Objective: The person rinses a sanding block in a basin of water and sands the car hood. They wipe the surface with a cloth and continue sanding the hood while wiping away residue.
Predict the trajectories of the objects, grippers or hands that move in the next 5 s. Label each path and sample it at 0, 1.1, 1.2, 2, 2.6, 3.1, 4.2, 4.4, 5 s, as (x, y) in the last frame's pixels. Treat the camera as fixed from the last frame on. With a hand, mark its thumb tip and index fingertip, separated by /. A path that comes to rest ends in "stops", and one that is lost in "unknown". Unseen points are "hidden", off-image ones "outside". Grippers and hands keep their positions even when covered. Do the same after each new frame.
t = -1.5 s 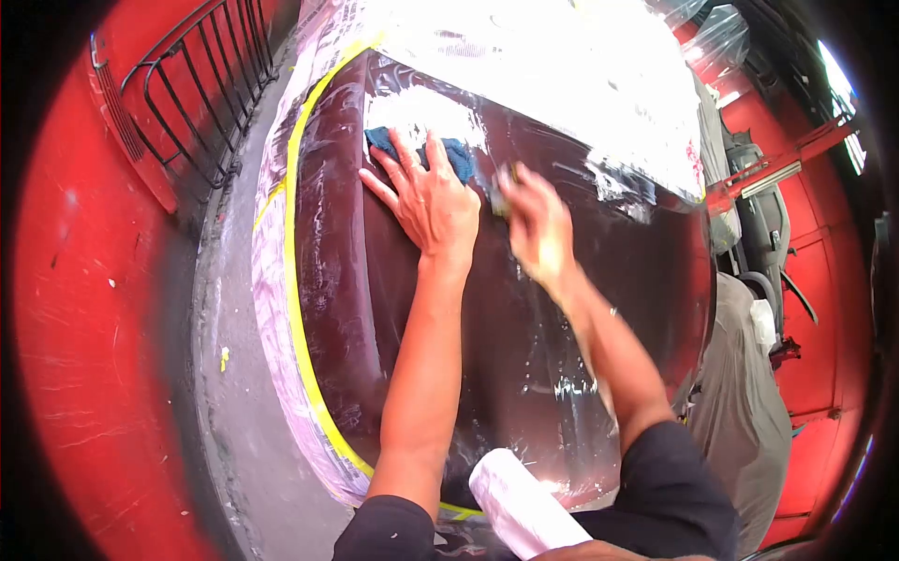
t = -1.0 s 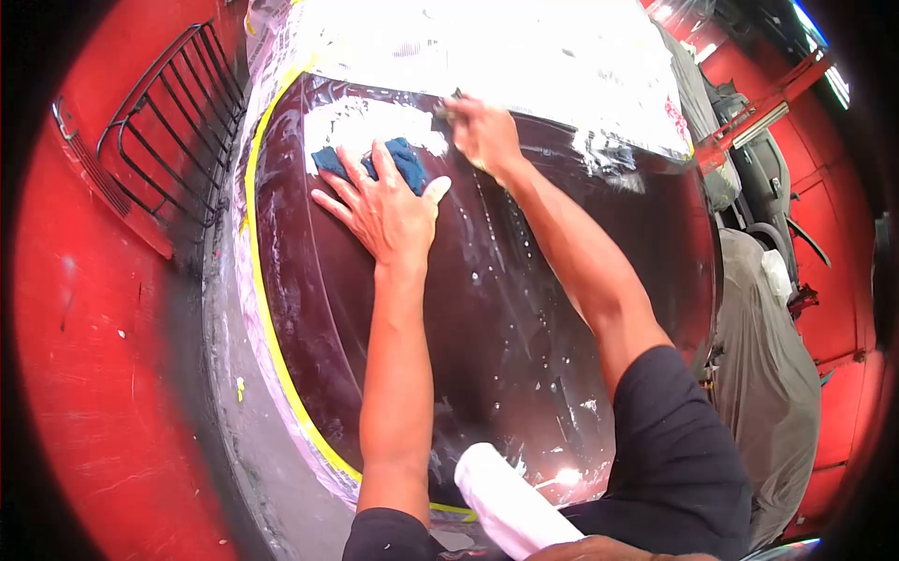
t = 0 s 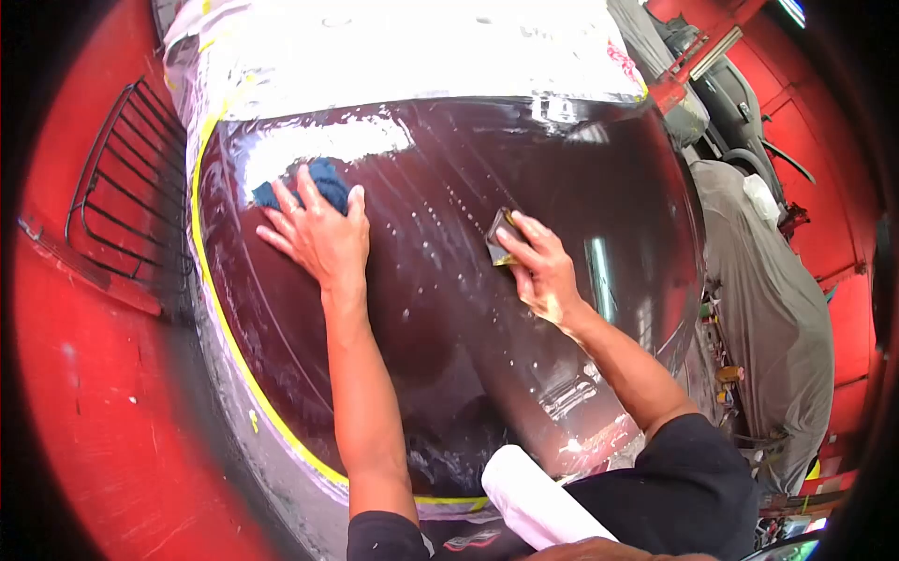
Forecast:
dark blue cloth: (306, 185) (319, 183) (319, 182) (302, 184) (275, 194) (268, 201) (333, 183) (337, 182) (379, 197)
yellow sanding block with gray sandpaper: (504, 237) (533, 202) (536, 215) (482, 228) (367, 134) (358, 189) (483, 217) (453, 123) (582, 233)
left hand: (355, 186)/(296, 163) (381, 185)/(304, 159) (380, 183)/(304, 158) (316, 179)/(281, 168) (276, 186)/(255, 188) (267, 194)/(247, 200) (394, 186)/(351, 153) (394, 188)/(348, 157) (427, 193)/(374, 168)
right hand: (515, 252)/(495, 228) (532, 200)/(523, 174) (540, 226)/(530, 199) (494, 240)/(473, 221) (383, 144)/(366, 128) (379, 194)/(346, 185) (502, 232)/(479, 211) (465, 139)/(450, 115) (587, 242)/(582, 223)

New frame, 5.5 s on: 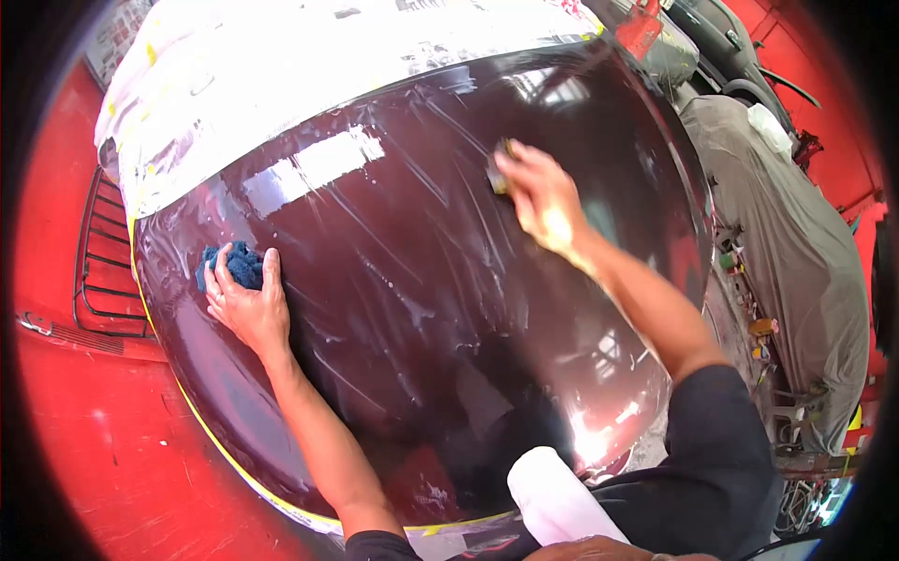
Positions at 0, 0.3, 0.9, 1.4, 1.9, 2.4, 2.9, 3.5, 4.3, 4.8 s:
dark blue cloth: (235, 266) (234, 267) (341, 201) (536, 227) (320, 198) stops
yellow sanding block with gray sandpaper: (501, 167) (503, 158) (578, 242) (597, 269) (513, 133) (558, 198) (518, 157) (443, 88) (468, 115) (435, 99)
left hand: (269, 249)/(225, 244) (269, 251)/(226, 245) (392, 204)/(360, 178) (524, 256)/(550, 228) (366, 203)/(327, 174) (359, 204)/(327, 175) (351, 199)/(326, 172) stops
right hand: (518, 182)/(501, 155) (516, 165)/(499, 140) (584, 262)/(579, 234) (600, 288)/(600, 261) (529, 145)/(514, 116) (568, 210)/(557, 186) (532, 160)/(511, 141) (456, 96)/(439, 77) (481, 122)/(464, 106) (444, 108)/(429, 89)

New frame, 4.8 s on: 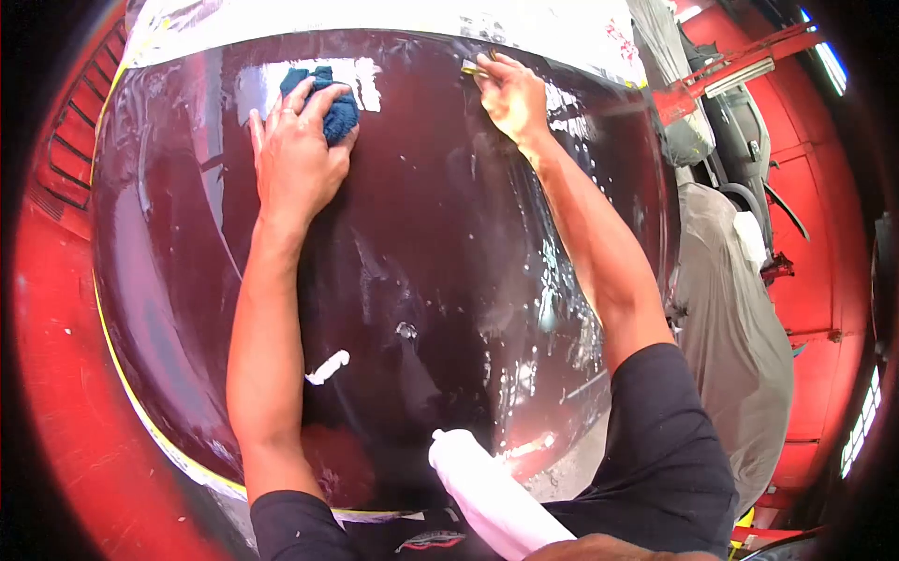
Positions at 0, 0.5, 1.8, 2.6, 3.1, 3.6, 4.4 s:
yellow sanding block with gray sandpaper: (476, 67) (484, 119) (539, 142) (521, 213) (478, 139) (458, 126) (525, 229)
right hand: (480, 79)/(476, 55) (494, 137)/(486, 105) (544, 159)/(544, 134) (527, 230)/(524, 200) (494, 151)/(478, 124) (475, 144)/(463, 106) (538, 241)/(526, 212)

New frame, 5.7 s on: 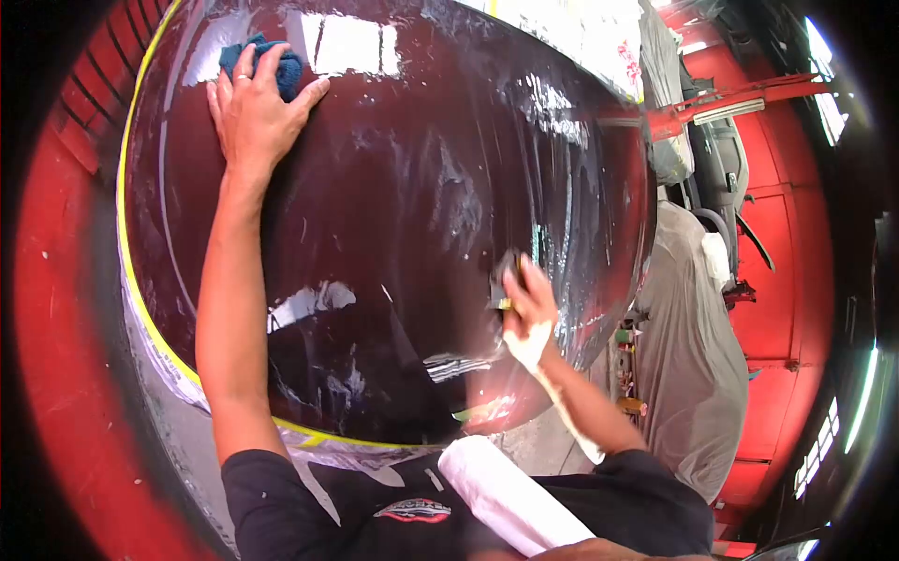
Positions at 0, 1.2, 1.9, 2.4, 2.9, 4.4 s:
yellow sanding block with gray sandpaper: (508, 282) (418, 74) (429, 219) (370, 147) (332, 119) hidden
left hand: (320, 78)/(283, 40) (304, 75)/(285, 41) (304, 70)/(283, 39) (290, 78)/(278, 45) (285, 67)/(275, 36) unknown
right hand: (510, 292)/(506, 267) (434, 90)/(421, 60) (446, 227)/(422, 207) (392, 158)/(370, 133) (357, 139)/(336, 117) unknown

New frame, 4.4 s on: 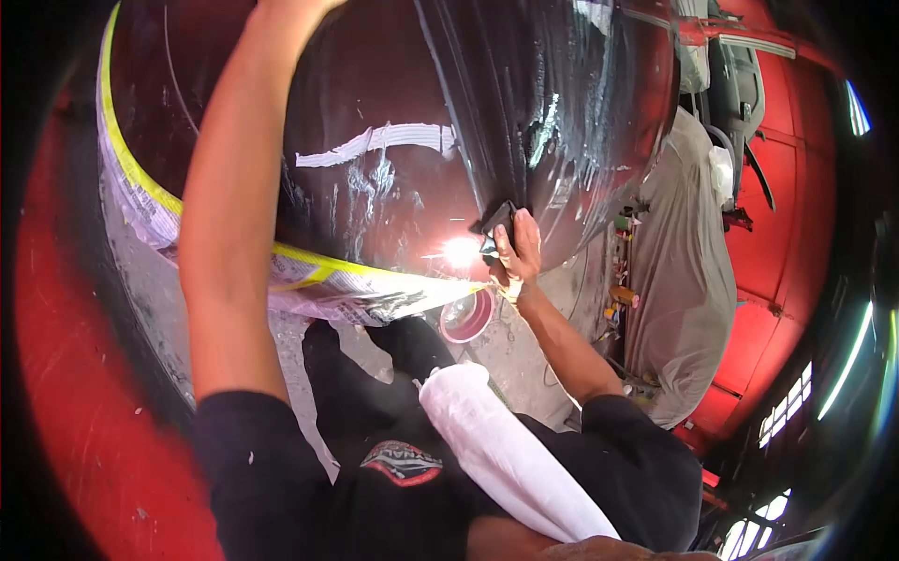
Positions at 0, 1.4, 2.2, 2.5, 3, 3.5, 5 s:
dark blue cloth: hidden (288, 61) (290, 56) (289, 54) (321, 38) outside outside
yellow sanding block with gray sandpaper: hidden (485, 178) (534, 263) (543, 32) (571, 86) (552, 138) (655, 97)

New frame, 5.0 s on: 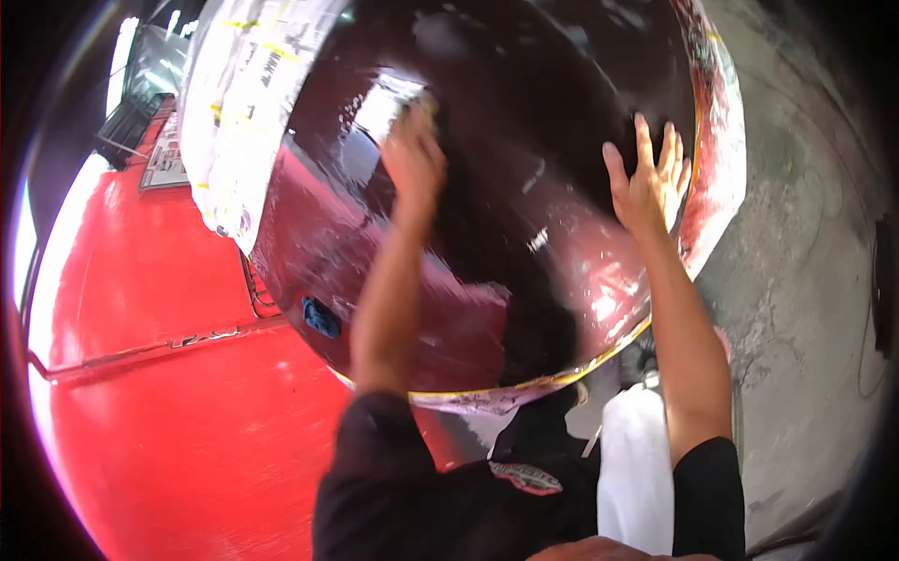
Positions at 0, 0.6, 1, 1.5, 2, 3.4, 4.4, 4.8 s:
yellow sanding block with gray sandpaper: (419, 111) (419, 115) (382, 115) (435, 204) (457, 277) (476, 228) (444, 151) (487, 182)
left hand: (438, 131)/(431, 110) (435, 131)/(425, 115) (397, 129)/(389, 114) (430, 207)/(423, 182) (440, 264)/(432, 242) (414, 265)/(370, 248) (377, 212)/(336, 200) unknown
right hand: (612, 142)/(641, 111) (610, 149)/(642, 118) (613, 142)/(643, 112) (609, 145)/(641, 112) (609, 144)/(640, 111) (447, 266)/(460, 216) (474, 170)/(460, 151) (520, 214)/(496, 193)

